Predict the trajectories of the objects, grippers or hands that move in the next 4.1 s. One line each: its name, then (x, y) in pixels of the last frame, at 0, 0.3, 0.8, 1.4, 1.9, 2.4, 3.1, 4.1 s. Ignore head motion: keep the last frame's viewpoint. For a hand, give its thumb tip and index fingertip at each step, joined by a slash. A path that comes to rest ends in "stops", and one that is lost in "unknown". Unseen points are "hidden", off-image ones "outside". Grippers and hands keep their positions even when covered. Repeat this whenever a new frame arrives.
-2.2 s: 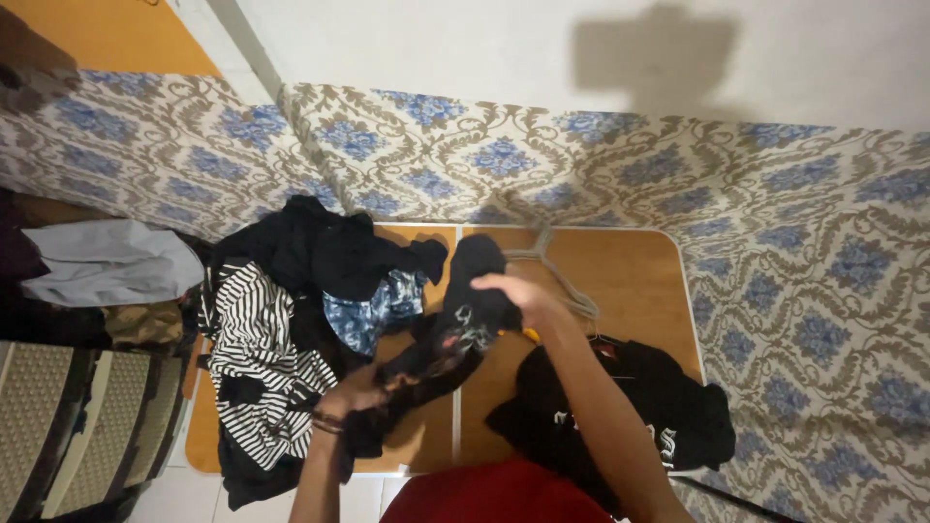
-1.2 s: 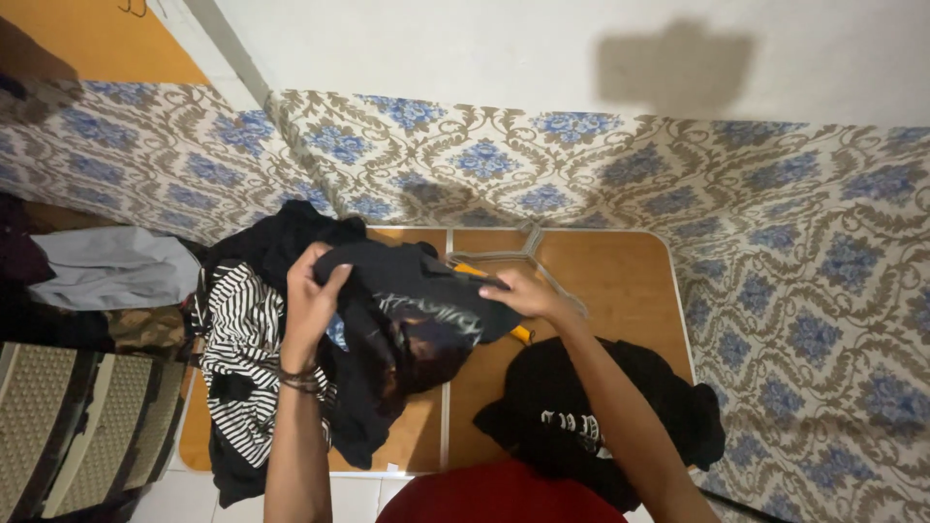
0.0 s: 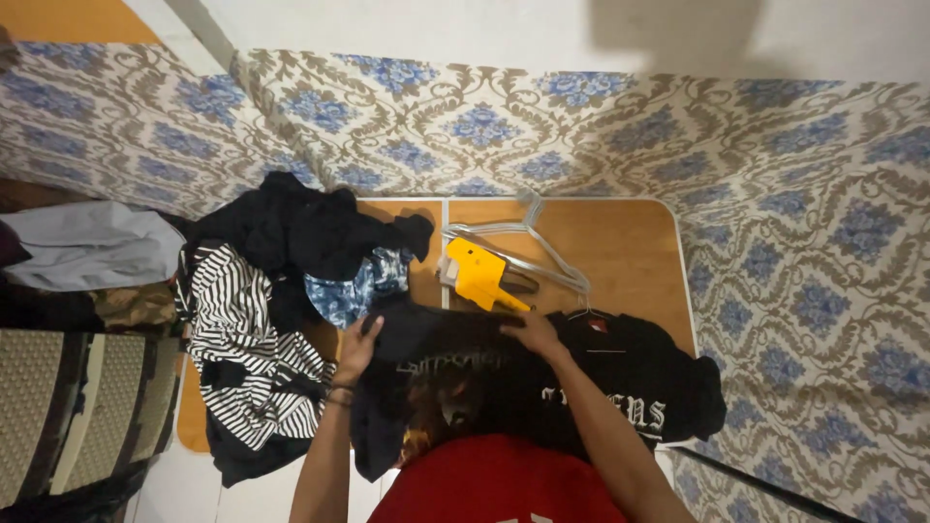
black T-shirt with brown graphic: (443, 381) (453, 361) (443, 375) (448, 385) (438, 382) (437, 383) (437, 389) (442, 389)
yellow price label gun: (478, 275) (478, 275) (478, 275) (478, 275) (478, 277) (477, 276) (475, 282) (499, 305)
left hand: (383, 320)/(386, 315) (377, 306)/(377, 297) (390, 330)/(391, 322) (471, 346)/(475, 329) (467, 357)/(465, 335) (457, 351)/(458, 344) (458, 355)/(458, 348) (429, 297)/(448, 290)
right hand: (499, 332)/(505, 309) (514, 293)/(531, 280) (496, 315)/(502, 294) (503, 363)/(495, 348) (512, 301)/(508, 279) (512, 307)/(514, 281) (507, 312)/(509, 287) (521, 367)/(501, 365)

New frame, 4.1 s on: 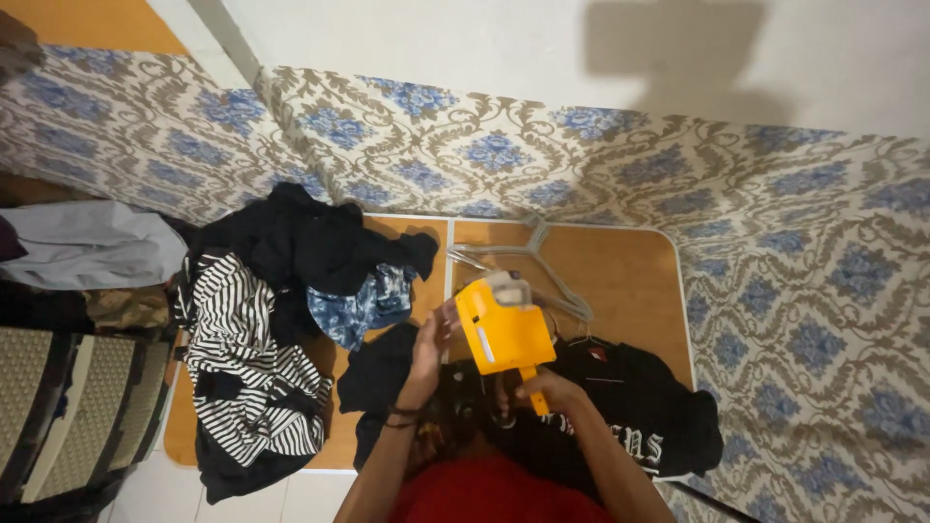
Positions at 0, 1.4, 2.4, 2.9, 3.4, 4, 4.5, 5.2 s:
yellow price label gun: (506, 331) (534, 345) (532, 356) (536, 356) (529, 360) (510, 364) (505, 365) (499, 366)
left hand: (432, 315)/(452, 308) (440, 339)/(452, 331) (444, 321)/(435, 308) (464, 333)/(455, 317) (461, 329)/(459, 312) (465, 335)/(464, 320) (465, 349)/(470, 327) (452, 357)/(467, 331)
right hand: (521, 392)/(501, 389) (541, 402)/(531, 407) (514, 404)/(509, 404) (526, 410)/(515, 410) (514, 417)/(501, 412) (505, 411)/(502, 403) (500, 407)/(504, 383) (501, 407)/(506, 380)

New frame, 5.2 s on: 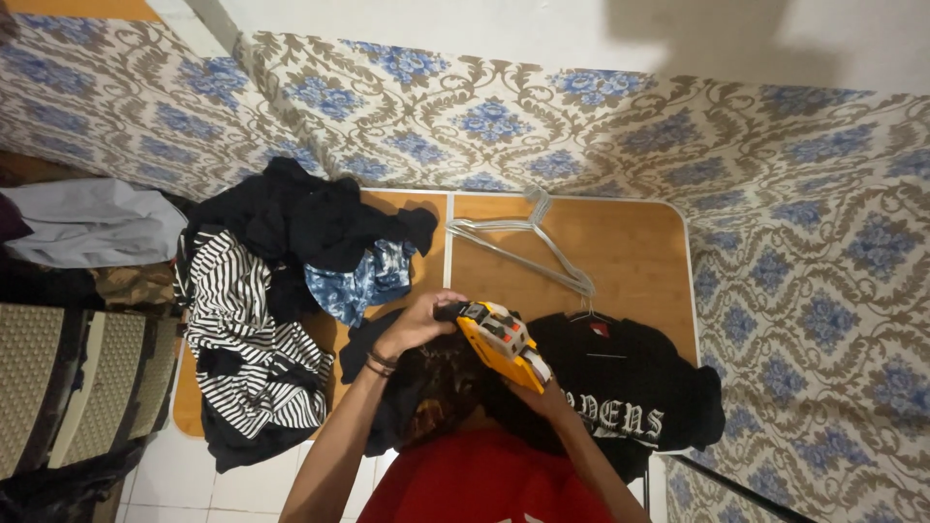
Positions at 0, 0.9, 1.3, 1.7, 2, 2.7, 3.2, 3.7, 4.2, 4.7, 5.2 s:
yellow price label gun: (503, 341) (503, 347) (519, 351) (529, 350) (530, 349) (557, 319) (603, 279) (596, 258) (547, 274) (528, 293) (515, 303)
left hand: (455, 332)/(470, 306) (459, 309)/(461, 300) (459, 306)/(459, 296) (462, 308)/(458, 295) (457, 306)/(457, 290) (442, 306)/(444, 291) (437, 300)/(442, 285) (446, 311)/(444, 292) (441, 322)/(426, 296) (428, 343)/(411, 316) (414, 353)/(398, 320)
right hand: (507, 381)/(511, 354) (511, 384)/(510, 370) (522, 389)/(528, 369) (530, 390)/(539, 364) (530, 390)/(538, 366) (560, 363)/(567, 351) (590, 324)/(600, 326) (590, 301)/(608, 288) (544, 312)/(571, 298) (541, 330)/(561, 309) (529, 341)/(546, 321)

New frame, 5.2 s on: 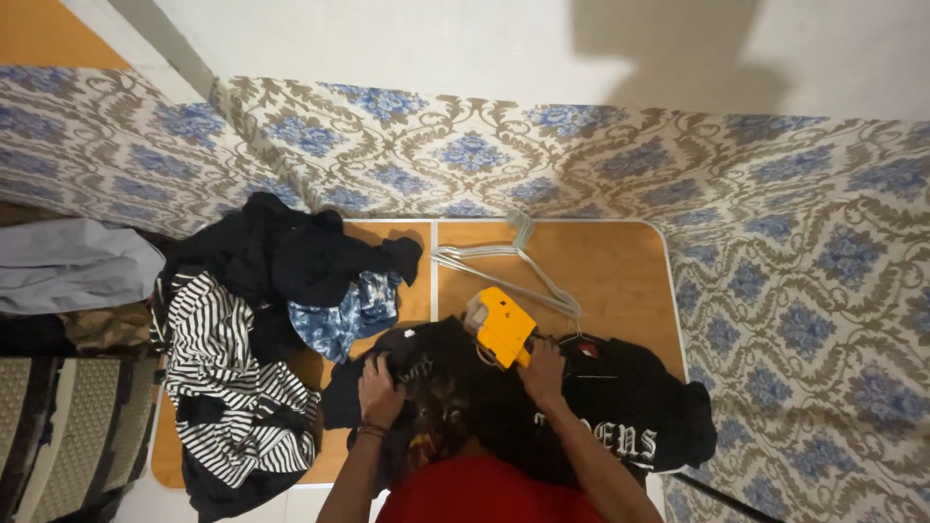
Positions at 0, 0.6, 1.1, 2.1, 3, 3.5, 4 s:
yellow price label gun: (500, 325) (485, 315) (473, 305) (465, 300) stops
left hand: (401, 381)/(384, 349) (386, 392)/(358, 369) (373, 394)/(359, 364) (400, 380)/(389, 358) (421, 385)/(407, 370) (402, 379)/(398, 362) (403, 356)/(395, 348)
right hand: (516, 363)/(531, 342) (504, 355)/(518, 329) (497, 339)/(505, 317) (508, 282)/(520, 281) (534, 274)/(540, 268) (540, 268)/(545, 267) (538, 284)/(539, 297)

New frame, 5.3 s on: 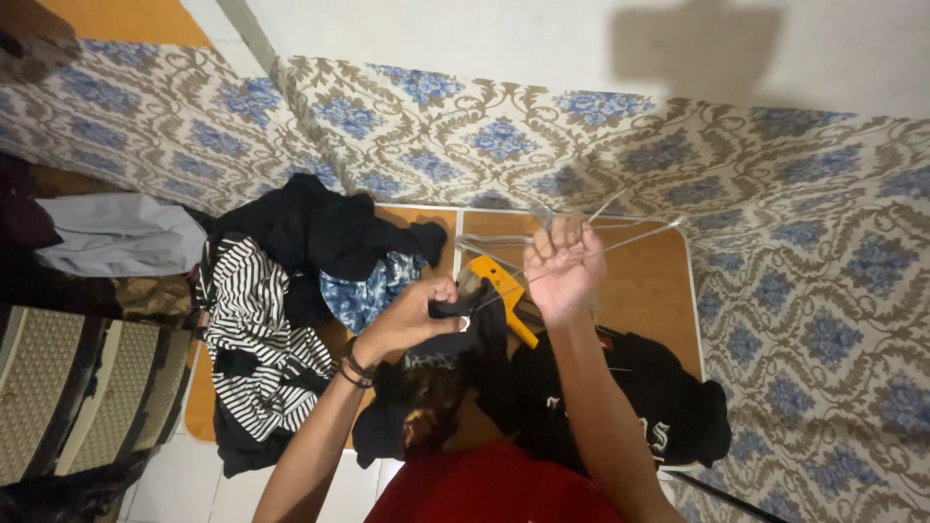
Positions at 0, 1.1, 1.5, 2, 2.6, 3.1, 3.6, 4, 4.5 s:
black T-shirt with brown graphic: (433, 378) (439, 367) (438, 367) (432, 370) (430, 368) (433, 363) (430, 370) (428, 366) (427, 349)
silver wire hanger: (567, 261) (515, 287) (481, 306) (506, 290) (554, 271) (526, 259) (504, 288) (506, 275) (510, 246)
left hand: (465, 324)/(450, 309) (459, 316)/(437, 304) (438, 309)/(425, 302) (434, 318)/(417, 310) (453, 288)/(434, 283) (443, 284)/(424, 282) (453, 309)/(448, 291) (457, 290)/(452, 274) (474, 268)/(472, 246)
right hand: (588, 226)/(575, 246) (529, 267)/(523, 277) (498, 299)/(493, 309) (526, 275)/(509, 263) (578, 264)/(581, 256) (560, 236)/(554, 245) (515, 258)/(503, 263) (530, 234)/(523, 231) (530, 217)/(518, 220)

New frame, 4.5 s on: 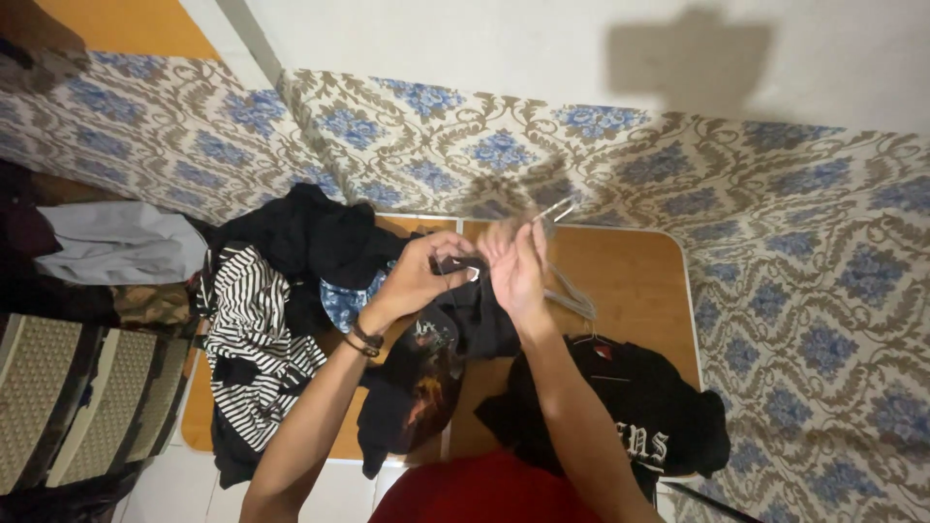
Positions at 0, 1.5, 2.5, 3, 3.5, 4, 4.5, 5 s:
black T-shirt with brown graphic: (426, 356) (444, 323) (468, 318) (473, 323) (467, 322) (468, 332) (479, 332) (476, 326)
silver wire hanger: (509, 254) (503, 264) (503, 279) (511, 273) (521, 287) (527, 306) (539, 299) (547, 283)
left hand: (472, 275)/(471, 254) (419, 262)/(410, 248) (471, 234)/(466, 220) (486, 243)/(481, 223) (459, 272)/(462, 251) (455, 288)/(451, 277) (481, 309)/(482, 294) (474, 291)/(474, 272)
right hand: (528, 226)/(516, 228) (529, 248)/(530, 248) (481, 289)/(491, 286) (501, 270)/(507, 267) (524, 284)/(527, 289) (526, 305)/(530, 309) (547, 295)/(547, 295) (566, 280)/(557, 284)

